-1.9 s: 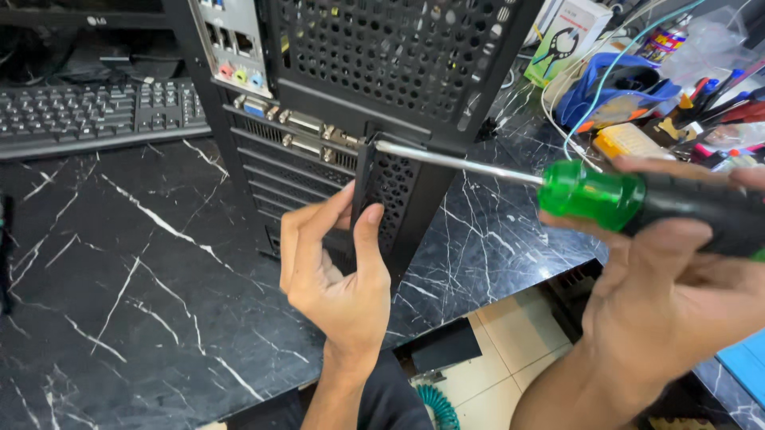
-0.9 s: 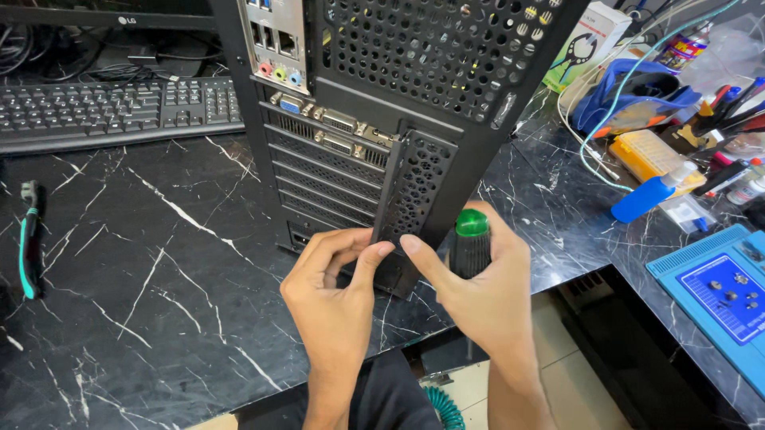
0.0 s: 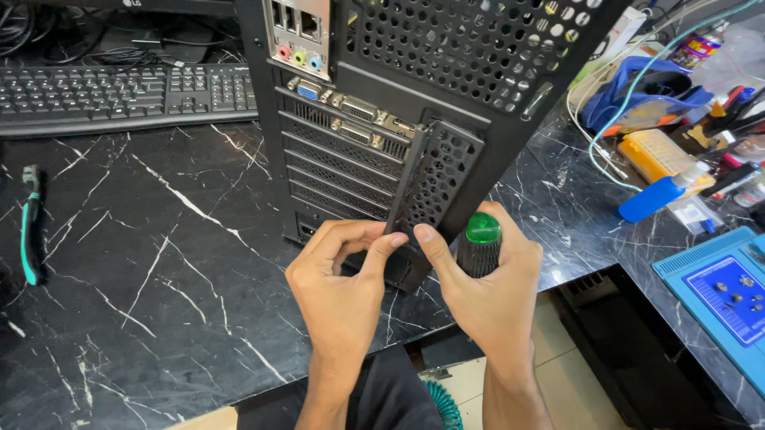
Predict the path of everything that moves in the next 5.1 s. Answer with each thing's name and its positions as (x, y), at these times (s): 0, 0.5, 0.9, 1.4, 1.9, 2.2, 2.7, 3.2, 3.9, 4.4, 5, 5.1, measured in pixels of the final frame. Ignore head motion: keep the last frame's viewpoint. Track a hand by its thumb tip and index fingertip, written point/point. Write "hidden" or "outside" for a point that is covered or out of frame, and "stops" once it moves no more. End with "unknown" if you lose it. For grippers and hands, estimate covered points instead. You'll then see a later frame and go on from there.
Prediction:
green and black screwdriver: (478, 253) (480, 250) (479, 248) (481, 256) (480, 251) (488, 238) (484, 232) (488, 236) (471, 289) (475, 283) (482, 270) (482, 270)
left hand: (401, 238)/(387, 237) (401, 239)/(388, 235) (402, 240)/(388, 237) (391, 245)/(388, 236) (391, 243)/(387, 236) (392, 204)/(393, 192) (394, 202)/(402, 209) (392, 208)/(401, 214) (401, 211)/(403, 209) (402, 211)/(406, 213) (400, 214)/(398, 213) (400, 214)/(398, 213)
right hand: (425, 231)/(442, 228) (433, 222)/(443, 227) (431, 218)/(446, 230) (426, 236)/(439, 232) (434, 226)/(447, 236) (441, 213)/(450, 224) (433, 214)/(452, 237) (432, 222)/(454, 208) (433, 245)/(443, 233) (434, 238)/(438, 243) (435, 228)/(463, 258) (434, 226)/(462, 259)

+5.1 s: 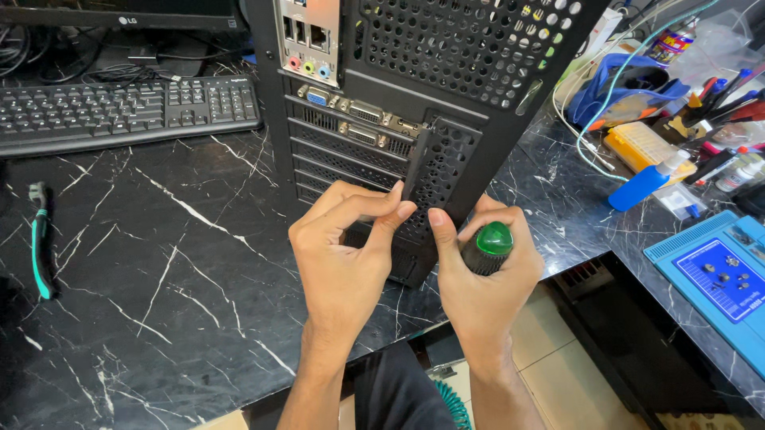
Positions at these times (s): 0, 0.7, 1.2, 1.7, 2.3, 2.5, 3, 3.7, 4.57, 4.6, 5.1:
green and black screwdriver: (486, 253) (489, 249) (486, 253) (488, 255) (490, 272) (473, 279) (465, 279) (408, 333) (476, 259) (477, 260) (472, 238)
black perforated metal slot cover: (440, 174) (438, 180) (442, 175) (441, 172) (437, 176) (435, 176) (423, 176) (326, 217) (296, 225) (295, 225) (299, 241)
left hand: (408, 205)/(407, 204) (407, 247)/(394, 233) (392, 236)/(390, 236) (392, 236)/(387, 230) (391, 235)/(391, 232) (390, 237)/(388, 230) (392, 236)/(389, 228) (384, 259)/(380, 241) (378, 290)/(368, 264) (377, 290)/(367, 264) (376, 297)/(367, 279)
right hand: (439, 215)/(468, 245) (434, 229)/(482, 215) (428, 226)/(480, 224) (433, 234)/(479, 220) (442, 238)/(464, 246) (435, 247)/(437, 239) (419, 254)/(427, 256) (390, 288)/(383, 275) (452, 276)/(465, 269) (452, 277)/(464, 269) (472, 257)/(480, 258)

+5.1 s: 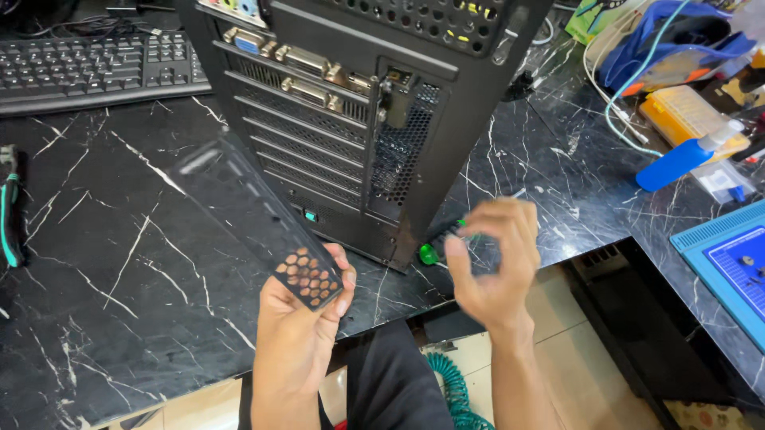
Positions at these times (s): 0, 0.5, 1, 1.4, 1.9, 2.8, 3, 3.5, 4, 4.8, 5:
black perforated metal slot cover: (255, 219) (413, 210) (411, 167) (407, 212) (411, 212) (456, 207) (425, 186) (410, 173) (411, 164) (407, 156) (405, 159)
left hand: (340, 285)/(335, 263) (350, 275)/(348, 268) (346, 228)/(344, 217) (335, 227)/(335, 221) (337, 234)/(331, 227) (356, 290)/(318, 249) (337, 260)/(326, 229) (343, 235)/(349, 227) (339, 233)/(342, 208) (355, 117)/(347, 77) (355, 118)/(354, 82)
right hand: (452, 244)/(464, 245) (395, 256)/(426, 240) (384, 226)/(400, 244) (377, 242)/(397, 262) (386, 241)/(406, 259) (444, 244)/(464, 271) (395, 236)/(413, 252) (388, 222)/(400, 239) (396, 221)/(412, 239) (382, 247)/(398, 278) (384, 234)/(409, 237)

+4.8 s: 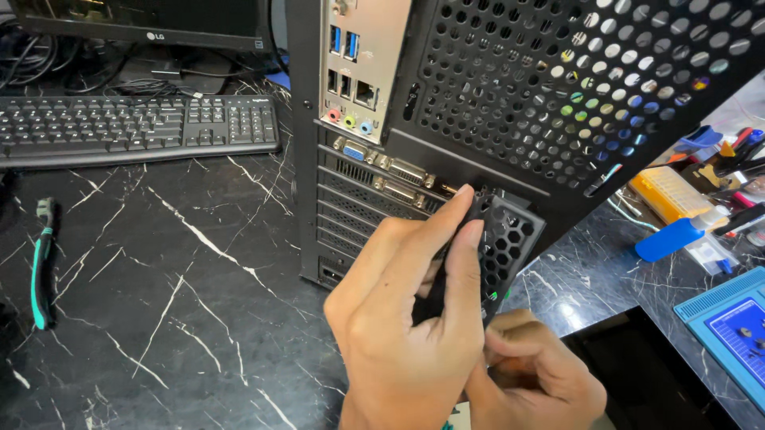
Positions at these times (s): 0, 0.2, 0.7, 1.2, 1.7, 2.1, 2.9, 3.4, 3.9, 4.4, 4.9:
black perforated metal slot cover: (493, 257) (491, 259) (486, 250) (488, 253) (475, 262) (490, 251) (492, 254) (488, 255) (504, 253) (505, 265) (488, 278)
left hand: (467, 231)/(469, 202) (465, 231)/(470, 204) (453, 230)/(467, 213) (463, 229)/(464, 214) (453, 233)/(455, 224) (464, 219)/(463, 201) (470, 224)/(478, 229) (475, 220)/(480, 221) (481, 211)/(492, 227) (495, 205)/(483, 237) (478, 190)/(474, 209)
right hand: (447, 330)/(468, 363) (452, 318)/(479, 324) (468, 278)/(502, 259) (468, 282)/(500, 269) (461, 296)/(466, 283) (462, 281)/(498, 256) (450, 269)/(505, 250) (459, 257)/(509, 245) (492, 265)/(509, 227) (488, 295)/(536, 231) (489, 295)/(526, 232)

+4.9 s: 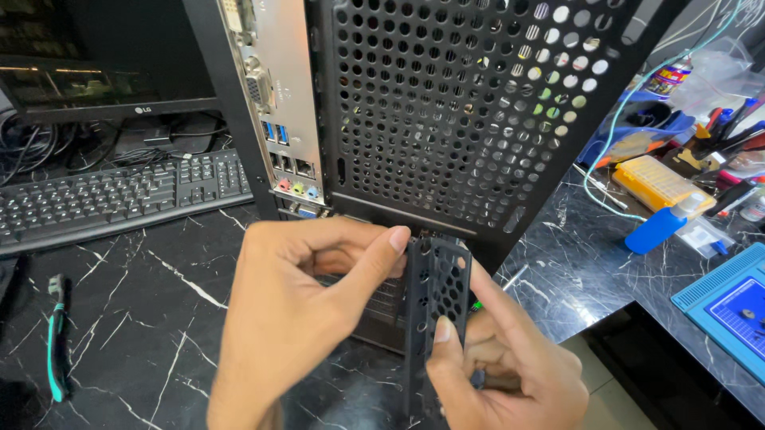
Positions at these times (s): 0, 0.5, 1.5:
black perforated metal slot cover: (435, 317) (437, 310) (456, 420)
left hand: (407, 242)/(413, 256) (415, 240)/(414, 273) (421, 411)/(433, 388)
right hand: (445, 329)/(469, 266) (448, 317)/(474, 271) (505, 348)/(475, 313)

